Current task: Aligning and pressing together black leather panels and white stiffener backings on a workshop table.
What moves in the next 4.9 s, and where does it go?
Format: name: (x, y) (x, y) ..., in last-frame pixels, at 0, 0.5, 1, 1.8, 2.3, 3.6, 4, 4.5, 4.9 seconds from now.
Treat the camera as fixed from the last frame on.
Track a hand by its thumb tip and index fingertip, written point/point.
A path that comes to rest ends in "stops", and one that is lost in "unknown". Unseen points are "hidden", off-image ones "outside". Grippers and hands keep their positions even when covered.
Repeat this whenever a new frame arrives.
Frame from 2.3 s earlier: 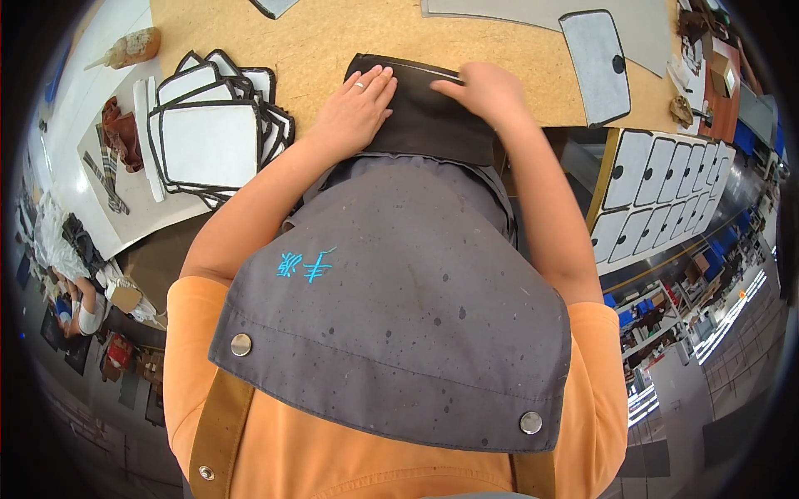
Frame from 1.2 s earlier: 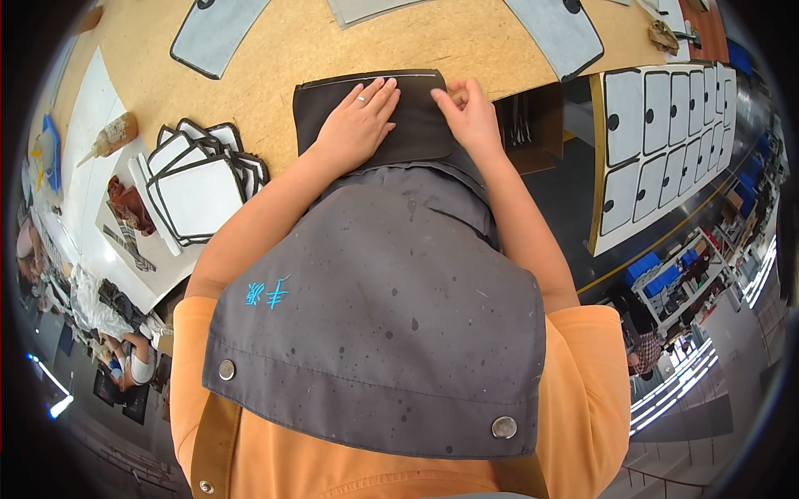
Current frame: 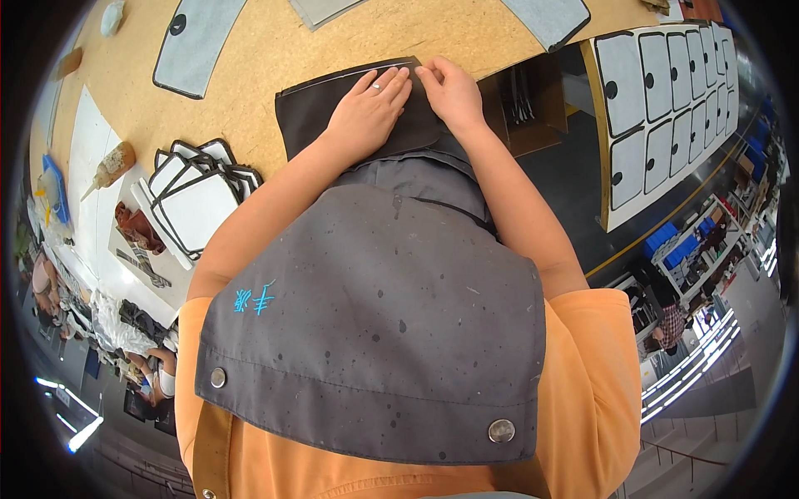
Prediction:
black leather panel with backing: (360, 115) (360, 109) (358, 109) (376, 109) (366, 110) (342, 113) (345, 112) (341, 111) (353, 112)
left hand: (399, 109)/(408, 79) (397, 106)/(410, 79) (393, 105)/(408, 79) (363, 109)/(378, 86) (352, 115)/(360, 87) (297, 118)/(301, 99) (289, 121)/(289, 93) (292, 119)/(291, 92) (320, 118)/(318, 88)
right hand: (419, 70)/(427, 77) (438, 80)/(429, 65) (447, 66)/(435, 49) (428, 93)/(408, 68) (406, 98)/(379, 76) (346, 100)/(315, 83) (331, 99)/(299, 83) (357, 78)/(333, 59) (356, 101)/(331, 86)

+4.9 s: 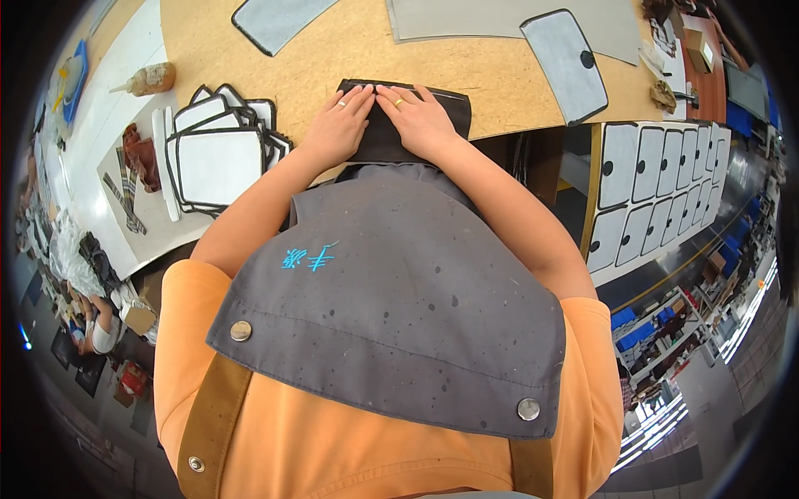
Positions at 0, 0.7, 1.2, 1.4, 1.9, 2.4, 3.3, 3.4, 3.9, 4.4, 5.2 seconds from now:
black leather panel with backing: (393, 127) (404, 121) (400, 121) (399, 120) (397, 128) (395, 103) (421, 64) (427, 63) (450, 63) (458, 77) (460, 132)
left hand: (362, 122)/(371, 95) (417, 129)/(433, 107) (423, 128)/(441, 108) (423, 122)/(442, 106) (438, 103)/(453, 87) (437, 159)/(439, 133) (346, 34)/(343, 11) (348, 33)/(345, 9) (381, 30)/(379, 6) (427, 44)/(428, 30) (481, 48)/(493, 49)
right hand: (400, 118)/(384, 98) (479, 133)/(471, 111) (477, 119)/(475, 102) (465, 135)/(465, 138) (447, 136)/(452, 138) (450, 128)/(461, 124) (517, 60)/(518, 48) (523, 60)/(528, 49) (528, 56)/(531, 45) (529, 64)/(534, 55) (544, 85)/(539, 61)

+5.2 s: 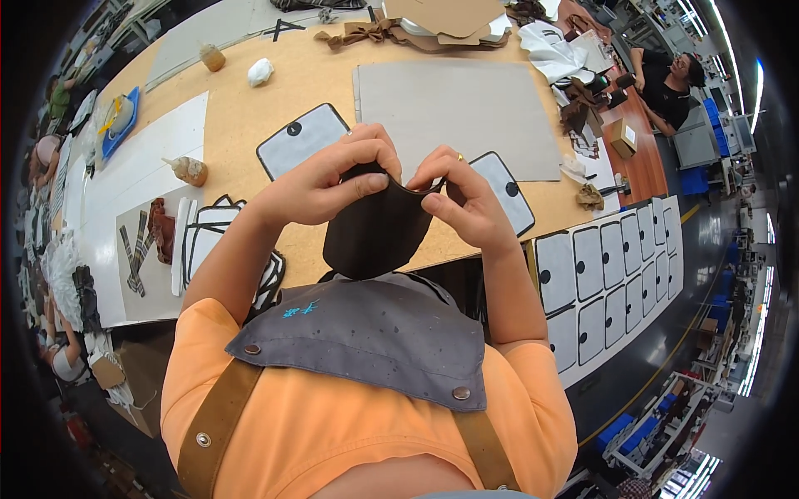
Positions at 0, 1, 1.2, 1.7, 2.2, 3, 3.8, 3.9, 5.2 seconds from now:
black leather panel with backing: (377, 227) (375, 206) (367, 188) (361, 185) (408, 130) (373, 194) (369, 203) (370, 202) (358, 230)
left hand: (383, 183)/(390, 183) (386, 180)/(375, 168) (386, 180)/(377, 169) (391, 164)/(390, 156) (345, 156)/(341, 116) (329, 180)/(349, 155) (350, 183)/(355, 177) (351, 183)/(356, 177) (385, 200)/(382, 196)
right hand: (423, 199)/(417, 186) (417, 191)/(424, 182) (406, 190)/(414, 180) (406, 172)/(411, 171) (502, 173)/(489, 158) (404, 182)/(402, 174) (414, 188)/(410, 184) (415, 187)/(411, 182) (389, 209)/(399, 206)

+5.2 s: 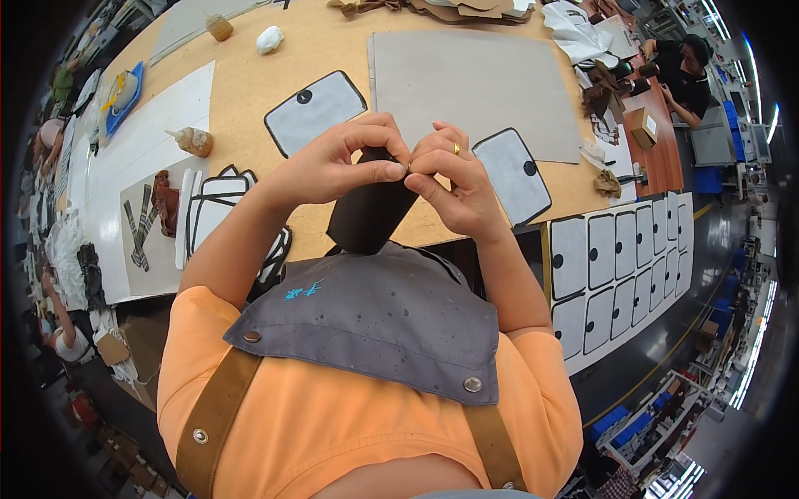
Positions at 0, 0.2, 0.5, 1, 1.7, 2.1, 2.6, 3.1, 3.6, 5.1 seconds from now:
black leather panel with backing: (371, 210) (366, 203) (361, 198) (375, 183) (443, 11) (397, 50) (397, 82) stops
black leather panel with white dotted back: (313, 111) (313, 111) (313, 111) (313, 111) (313, 111) (312, 111) (336, 165) (397, 175) (516, 153) (369, 205)
white stiffener with black edges: (212, 225) (212, 225) (212, 225) (212, 225) (212, 225) (212, 225) (212, 225) (215, 234) (322, 137) (420, 191)
left hand: (400, 175)/(397, 170) (396, 160)/(395, 159) (401, 159)/(397, 157) (402, 168)/(401, 166) (293, 163)/(289, 161) (291, 150)/(272, 146) (336, 201)/(324, 188) (261, 245)/(252, 233) (297, 201)/(307, 199) (337, 216)/(334, 203)
right hand: (404, 185)/(415, 182) (410, 178)/(420, 177) (418, 176)/(424, 174) (410, 176)/(416, 172) (455, 59)/(463, 54) (402, 109)/(409, 99) (368, 146)/(364, 143) (426, 167)/(425, 157) (548, 164)/(543, 144) (431, 210)/(433, 204)

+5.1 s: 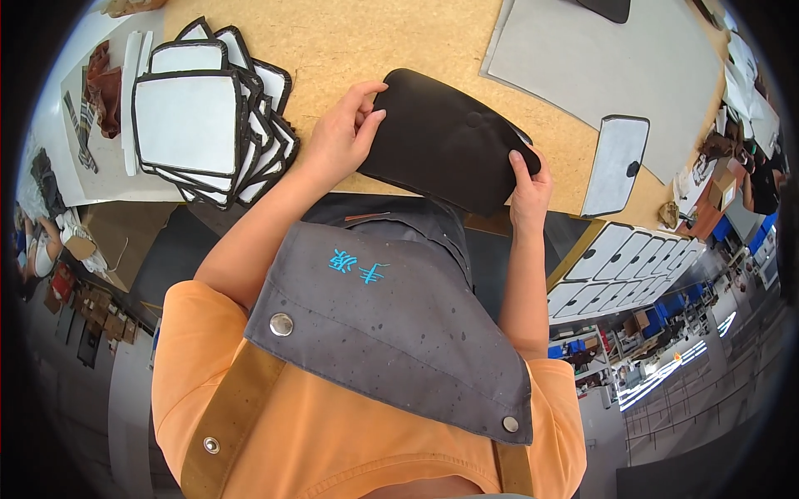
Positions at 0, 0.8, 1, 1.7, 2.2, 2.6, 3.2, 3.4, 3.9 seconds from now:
left hand: (379, 114)/(378, 92) (383, 118)/(392, 85) (385, 119)/(392, 85) (366, 110)/(373, 97) (380, 122)/(399, 95) (385, 118)/(403, 87) (397, 119)/(417, 81) (411, 141)/(435, 100) (430, 147)/(458, 116)
right hand: (514, 154)/(516, 143) (516, 156)/(518, 145) (518, 155)/(519, 145) (515, 155)/(516, 145) (511, 155)/(512, 146) (509, 153)/(510, 142) (504, 151)/(502, 143) (501, 151)/(499, 142) (498, 147)/(495, 139)

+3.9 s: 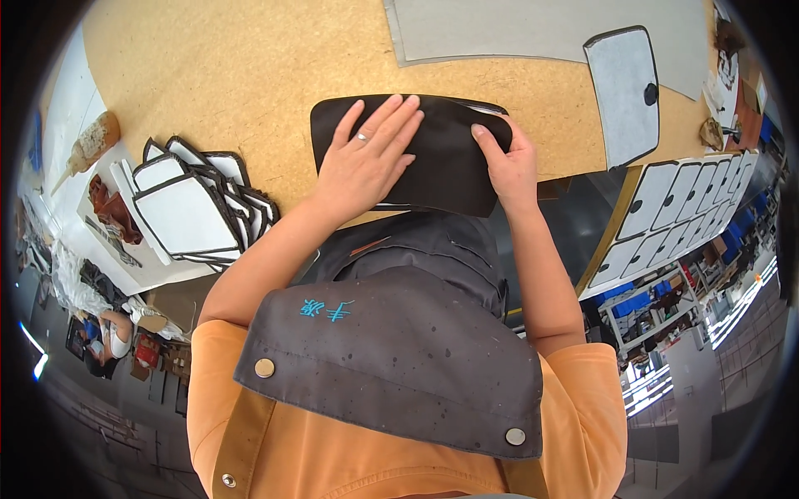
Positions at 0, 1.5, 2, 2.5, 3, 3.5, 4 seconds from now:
black leather panel with white dotted back: (415, 152) (413, 144) (416, 145) (414, 143) (400, 143) (418, 142) (416, 140)
left hand: (402, 156)/(414, 114) (442, 157)/(466, 117) (455, 147)/(477, 121) (458, 147)/(486, 121) (466, 148)/(487, 113) (356, 145)/(368, 105) (309, 132)/(309, 101)
right hand: (476, 128)/(473, 118) (488, 127)/(483, 144) (484, 123)/(477, 139) (466, 158)/(464, 178) (471, 154)/(464, 172) (497, 155)/(486, 162) (507, 142)/(497, 152)

